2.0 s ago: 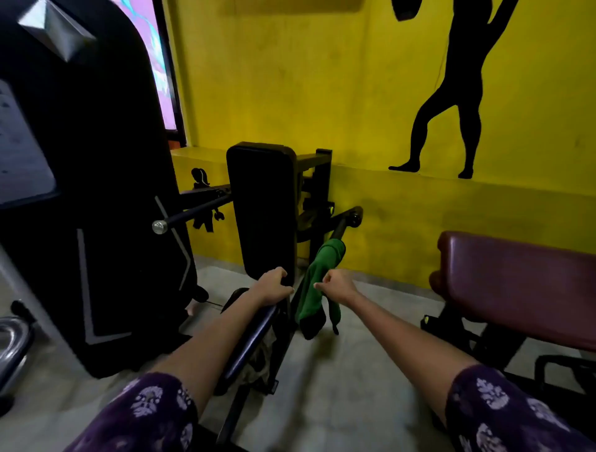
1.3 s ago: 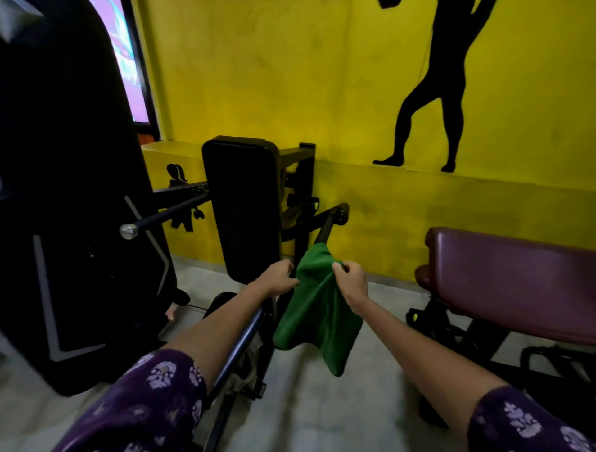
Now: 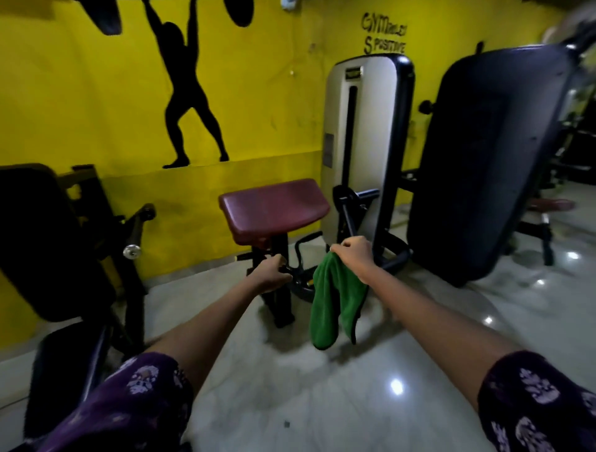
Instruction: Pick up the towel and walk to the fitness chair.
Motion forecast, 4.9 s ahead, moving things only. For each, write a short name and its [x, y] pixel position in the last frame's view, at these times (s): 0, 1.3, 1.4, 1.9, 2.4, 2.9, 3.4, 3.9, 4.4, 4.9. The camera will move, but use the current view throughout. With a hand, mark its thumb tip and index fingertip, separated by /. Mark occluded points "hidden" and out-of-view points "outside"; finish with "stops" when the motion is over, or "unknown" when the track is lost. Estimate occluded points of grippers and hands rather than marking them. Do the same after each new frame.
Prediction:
green and black towel: [336, 296] outside outside outside hidden hidden hidden hidden hidden hidden
left hand: [290, 275]/[284, 260] outside outside outside unknown
right hand: [333, 247]/[346, 256] outside outside outside unknown

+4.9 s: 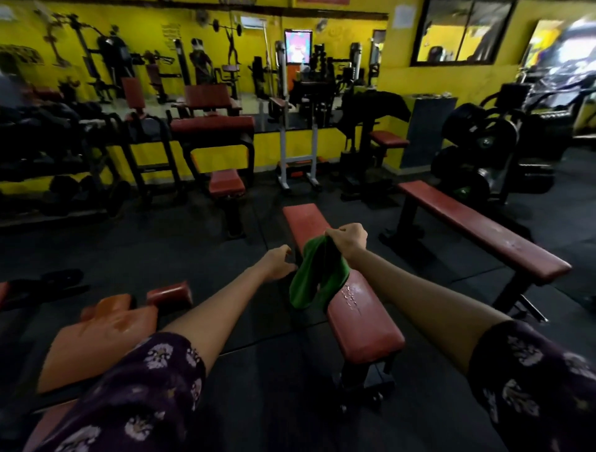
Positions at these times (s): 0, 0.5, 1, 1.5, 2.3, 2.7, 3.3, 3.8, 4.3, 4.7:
green and black towel: [319, 273] [349, 270] [353, 265] [347, 276] [334, 277] [347, 268] [354, 280] [348, 299] [344, 265] [354, 269]
left hand: [294, 266]/[289, 253] [343, 283]/[340, 263] [337, 261]/[335, 256] [353, 225]/[359, 222] [340, 243]/[336, 235] [322, 247]/[335, 246] [348, 253]/[351, 248] [321, 243]/[332, 240] [316, 227]/[321, 221] [317, 229]/[315, 211]
right hand: [328, 234]/[338, 242] [355, 231]/[359, 238] [362, 226]/[369, 231] [359, 259]/[362, 254] [349, 244]/[347, 244] [356, 237]/[356, 236] [360, 243]/[362, 246] [389, 266]/[389, 259] [395, 244]/[389, 244] [388, 238]/[397, 231]

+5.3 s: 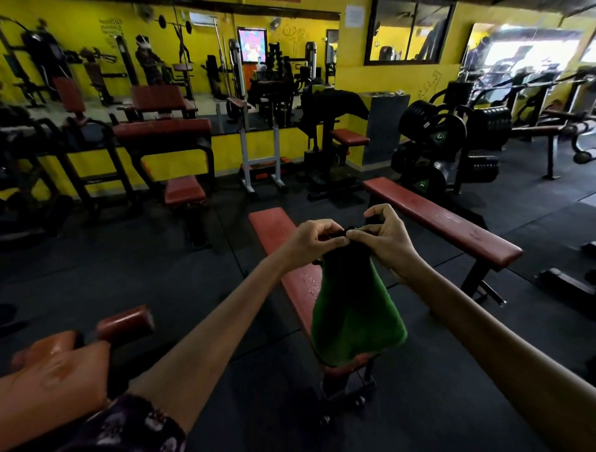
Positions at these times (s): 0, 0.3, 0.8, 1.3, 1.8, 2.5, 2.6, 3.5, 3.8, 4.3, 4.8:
green and black towel: [354, 306] [344, 296] [330, 265] [307, 280] [311, 286] [312, 281] [315, 283] [320, 291] [318, 292] [318, 304] [342, 338]
left hand: [345, 242]/[345, 236] [368, 225]/[362, 223] [319, 189]/[313, 187] [291, 216]/[288, 211] [315, 251]/[315, 240] [271, 243]/[281, 243] [275, 242]/[284, 239] [340, 257]/[328, 242] [320, 246]/[305, 231] [318, 267]/[302, 279] [325, 311]/[322, 324]
right hand: [347, 234]/[363, 217] [372, 249]/[376, 247] [378, 312]/[388, 314] [366, 296]/[344, 288] [329, 248]/[327, 242] [341, 259]/[348, 253] [345, 260]/[351, 251] [340, 280]/[341, 258] [339, 312]/[346, 309] [345, 287]/[337, 287] [344, 345]/[350, 327]

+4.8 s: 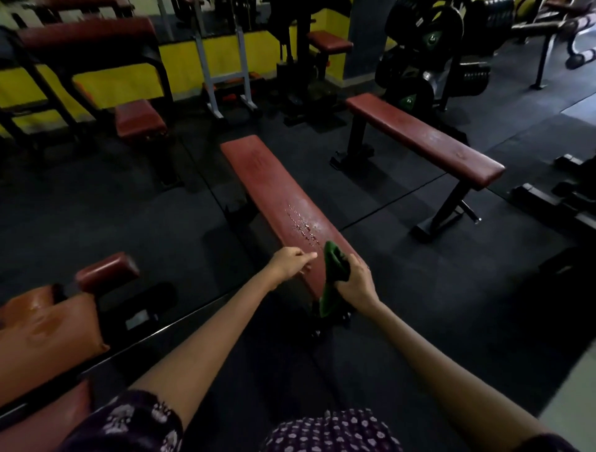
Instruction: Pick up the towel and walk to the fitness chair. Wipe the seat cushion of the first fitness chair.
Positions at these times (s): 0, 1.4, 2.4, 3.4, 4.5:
green and black towel: [333, 278] [316, 267] [326, 263] [340, 285] [316, 285]
left hand: [315, 253]/[312, 266] [287, 254]/[294, 239] [305, 237]/[315, 230] [308, 245]/[315, 235] [308, 245]/[315, 236]
right hand: [335, 284]/[341, 266] [319, 256]/[324, 255] [318, 245]/[341, 257] [345, 270]/[359, 275] [312, 275]/[328, 273]

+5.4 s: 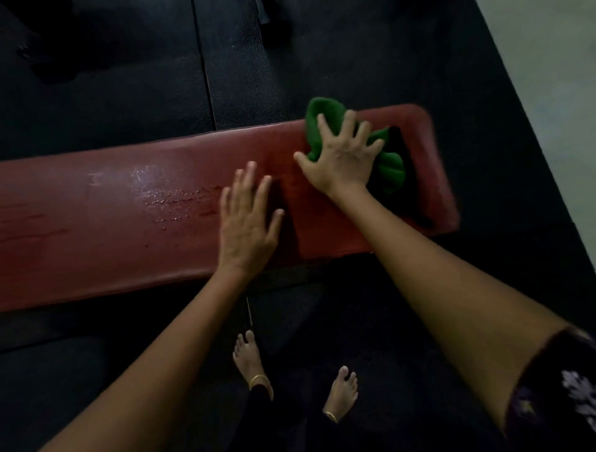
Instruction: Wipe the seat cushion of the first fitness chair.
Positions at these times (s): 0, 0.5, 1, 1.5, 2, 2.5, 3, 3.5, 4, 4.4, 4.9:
green and black towel: [359, 157] [345, 159] [349, 202] [354, 198] [314, 182] [271, 185] [234, 209] [236, 215] [225, 241] [209, 163] [173, 217]
left hand: [279, 208]/[262, 175] [216, 220]/[202, 193] [214, 217]/[201, 189] [217, 219]/[203, 189] [166, 227]/[124, 199] [162, 227]/[128, 199] [137, 228]/[125, 203] [137, 226]/[125, 201] [74, 230]/[32, 210] [75, 235]/[51, 215] [74, 238]/[53, 218]
right hand: [298, 156]/[324, 117] [286, 156]/[298, 122] [303, 195]/[335, 163] [314, 208]/[318, 174] [291, 204]/[271, 168] [245, 200]/[228, 165] [205, 250]/[189, 213] [198, 251]/[184, 208] [192, 275]/[181, 236] [179, 187]/[161, 155] [151, 236]/[140, 195]

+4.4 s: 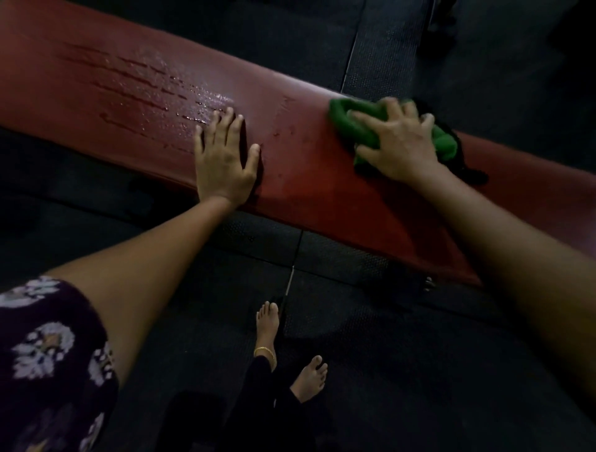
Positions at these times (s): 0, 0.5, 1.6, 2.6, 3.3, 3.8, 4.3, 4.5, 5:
green and black towel: [396, 138] [344, 170] [314, 159] [262, 150] [191, 122] [164, 106] [222, 88] [196, 77] [149, 73]
left hand: [254, 142]/[236, 114] [252, 144]/[235, 117] [255, 145]/[244, 120] [155, 115]/[142, 83] [104, 95]/[90, 70] [87, 89]/[72, 63] [83, 86]/[76, 63] [86, 86]/[78, 62] [52, 75]/[54, 57]
right hand: [356, 145]/[354, 109] [321, 177]/[319, 135] [277, 167]/[289, 120] [225, 148]/[253, 110] [176, 133]/[162, 91] [140, 124]/[131, 77] [180, 74]/[211, 48] [176, 78]/[200, 45] [123, 75]/[139, 37]

